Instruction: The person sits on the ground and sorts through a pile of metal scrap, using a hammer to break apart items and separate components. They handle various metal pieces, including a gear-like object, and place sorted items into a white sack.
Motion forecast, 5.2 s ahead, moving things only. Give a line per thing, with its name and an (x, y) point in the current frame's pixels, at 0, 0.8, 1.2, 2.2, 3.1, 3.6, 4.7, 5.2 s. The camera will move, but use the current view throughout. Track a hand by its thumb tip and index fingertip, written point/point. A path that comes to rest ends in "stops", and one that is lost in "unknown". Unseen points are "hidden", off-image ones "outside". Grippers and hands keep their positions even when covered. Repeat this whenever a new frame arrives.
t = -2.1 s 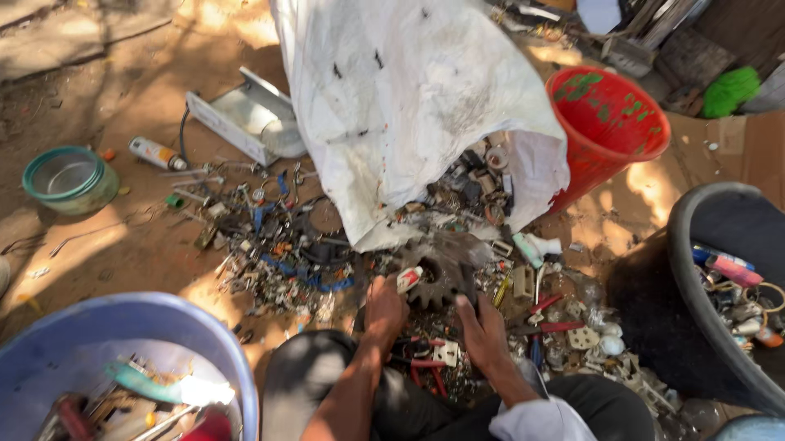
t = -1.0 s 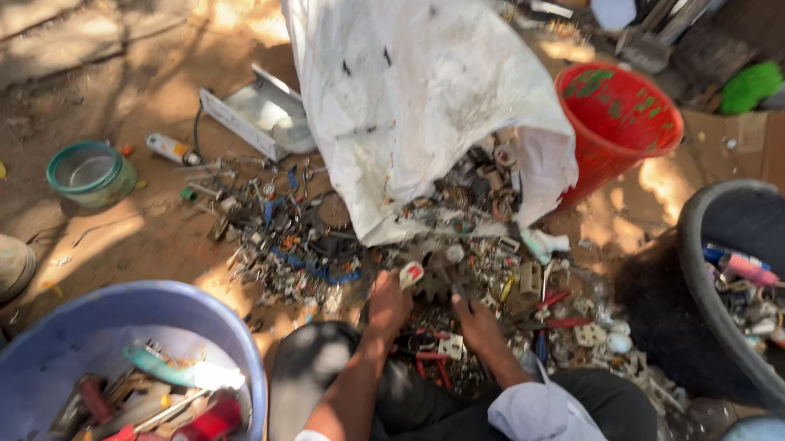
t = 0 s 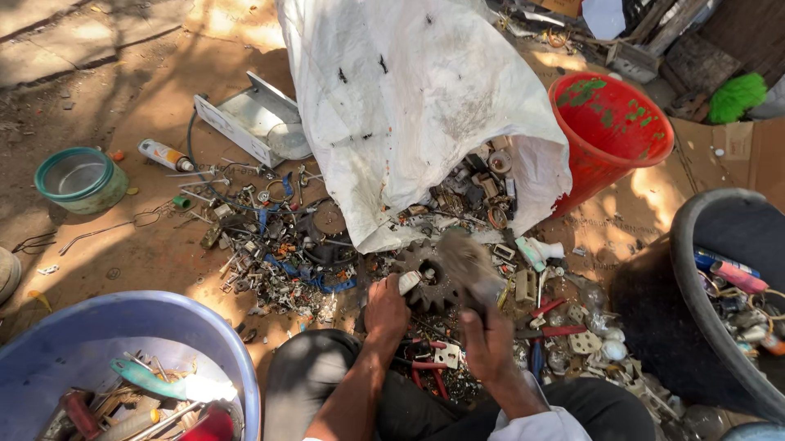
hammer with dark handle: (478, 288) (464, 309) (456, 312) (444, 311) (466, 337) (462, 340) (457, 344) (457, 344)
small white canister with red label: (407, 283) (420, 294) (415, 289) (406, 287) (359, 267) (325, 273) (739, 300) (739, 300)
left hand: (397, 302)/(397, 280) (412, 296)/(394, 289) (414, 304)/(400, 292) (397, 302)/(391, 279) (368, 272)/(366, 271) (324, 258)/(334, 263) (396, 273)/(378, 268) (403, 262)/(387, 262)
right hand: (468, 313)/(461, 308) (458, 307)/(455, 328) (452, 308)/(450, 330) (440, 314)/(454, 308) (452, 335)/(455, 343) (448, 339)/(452, 347) (517, 274)/(506, 280) (439, 214)/(450, 198)

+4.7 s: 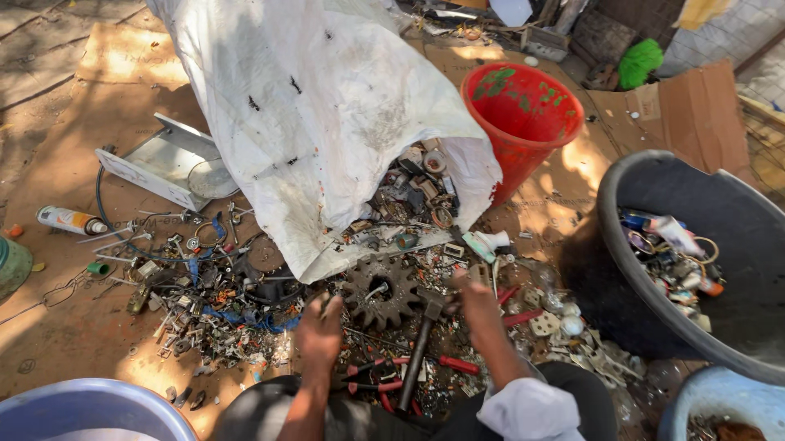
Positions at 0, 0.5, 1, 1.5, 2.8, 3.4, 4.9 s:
hammer with dark handle: (421, 343) (421, 343) (421, 343) (421, 343) (433, 331) (382, 310) (397, 308)
small white light bulb: hidden hidden (384, 231) (284, 300) (343, 306) stops
left hand: (339, 296)/(323, 294) (346, 284)/(331, 285) (338, 276)/(322, 272) (289, 298)/(271, 296) (350, 305)/(340, 298) stops
right hand: (459, 272)/(452, 279) (380, 223)/(389, 204) (399, 245)/(398, 230) (371, 300)/(362, 293) (424, 311)/(421, 316) (372, 326)/(386, 312) (390, 316)/(393, 307)

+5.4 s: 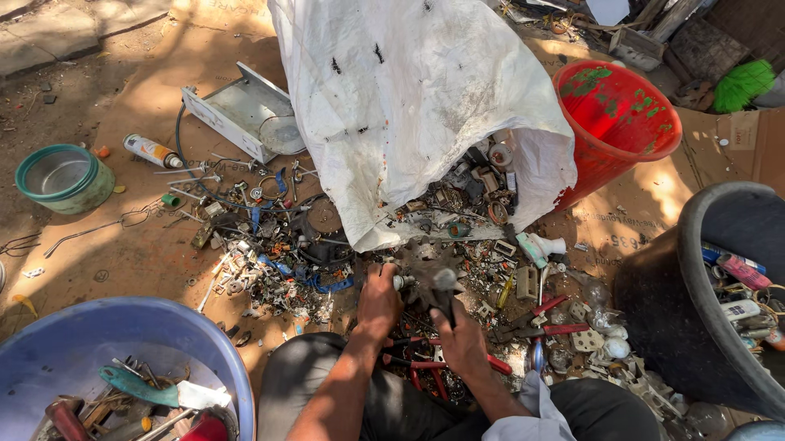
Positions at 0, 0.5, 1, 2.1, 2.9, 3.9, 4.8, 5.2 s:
hammer with dark handle: (444, 304) (449, 307) (456, 318) (461, 319) (458, 333) (488, 310) stops
small white light bulb: (399, 282) hidden hidden hidden hidden (388, 294) (443, 314) hidden
left hand: (388, 287)/(393, 271) (404, 292)/(402, 279) (403, 281)/(397, 263) (384, 258)/(371, 248) (401, 270)/(395, 260) (427, 307)/(432, 304) (447, 336)/(442, 298) (437, 296)/(418, 272)
right hand: (436, 310)/(440, 304) (444, 303)/(449, 302) (452, 298)/(451, 302) (456, 299)/(455, 296) (451, 304)/(445, 316) (441, 325)/(448, 303) (431, 319)/(433, 304) (609, 325)/(613, 312)

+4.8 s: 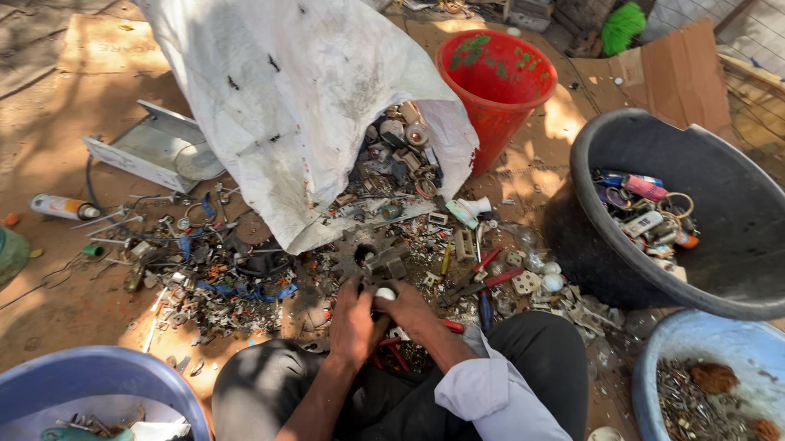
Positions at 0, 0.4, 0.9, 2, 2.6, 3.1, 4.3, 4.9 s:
hammer with dark handle: (395, 272) (395, 272) (395, 272) (395, 272) (395, 272) (414, 301) (373, 266) (363, 272)
small white light bulb: (385, 295) hidden hidden (578, 284) stops
mint green and white plastic part: (462, 213) (462, 213) (465, 214) (379, 213) stops
small dark metal fitting: hidden hidden hidden (459, 197) (392, 281) (345, 280) hidden hidden
left hand: (385, 313)/(373, 279) (369, 279)/(349, 261) (358, 267)/(339, 253) (355, 264)/(346, 259) (379, 298)/(380, 286) (351, 279)/(344, 271) (344, 280)/(347, 291) (348, 282)/(347, 288)
right hand: (370, 301)/(372, 288) (531, 266)/(534, 254) (484, 222)/(493, 212) (451, 205)/(452, 190) (400, 293)/(397, 272) (404, 294)/(419, 287) (377, 280)/(385, 257) (375, 289)/(381, 269)

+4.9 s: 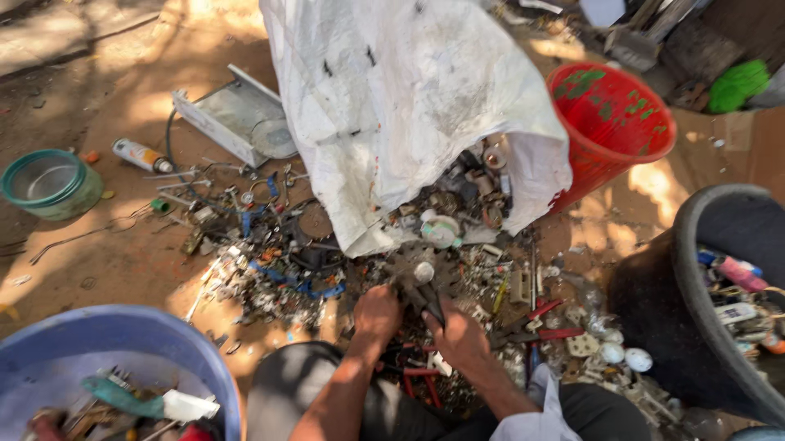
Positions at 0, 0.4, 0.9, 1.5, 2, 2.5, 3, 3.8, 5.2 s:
hammer with dark handle: (430, 300) (463, 306) (470, 307) (452, 307) (442, 298) (452, 300) (448, 295) (455, 340) (462, 330)
small dark metal fitting: hidden (393, 286) (396, 290) hidden hidden hidden hidden (403, 288) (404, 333)
left hand: (396, 293)/(391, 299) (386, 292)/(387, 296) (397, 289)/(391, 302) (394, 293)/(393, 305) (397, 286)/(394, 304) (393, 284)/(400, 300) (393, 286)/(403, 298) (405, 289)/(399, 297) (390, 306)/(409, 319)
right hand: (427, 313)/(436, 292) (454, 299)/(453, 303) (461, 300)/(464, 302) (436, 315)/(448, 290) (435, 312)/(443, 301) (446, 309)/(455, 293) (437, 309)/(445, 294) (441, 319)/(445, 330) (467, 352)/(457, 350)

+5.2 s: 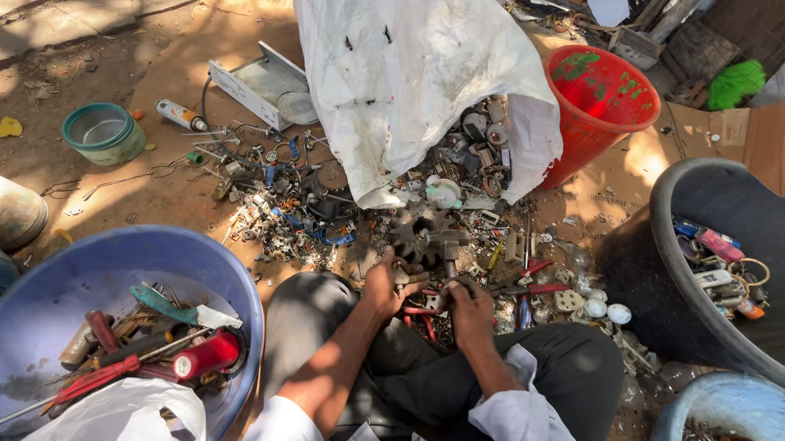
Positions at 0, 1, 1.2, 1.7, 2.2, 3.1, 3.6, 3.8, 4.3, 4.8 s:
hammer with dark handle: (450, 269) (447, 285) (449, 284) (442, 278) (417, 248) (472, 281) (465, 286) (459, 294) (459, 294) (452, 294)
small dark metal fitting: (400, 276) (393, 259) (389, 252) hidden hidden (317, 207) (332, 221) hidden hidden hidden
left hand: (388, 252)/(404, 264) (394, 244)/(401, 248) (392, 249)/(398, 245) (394, 249)/(389, 264) (390, 249)/(390, 261) (326, 218)/(337, 217) (339, 232)/(350, 230) (378, 249)/(386, 255) (401, 246)/(394, 244) (408, 267)/(408, 252)
right hand: (454, 284)/(445, 283) (607, 330)/(623, 319) (450, 280)/(465, 269) (428, 264)/(435, 270) (421, 261)/(431, 258) (465, 262)/(463, 266) (462, 275)/(473, 271) (441, 251)/(443, 240) (557, 131)/(553, 133) (453, 248)/(460, 236)

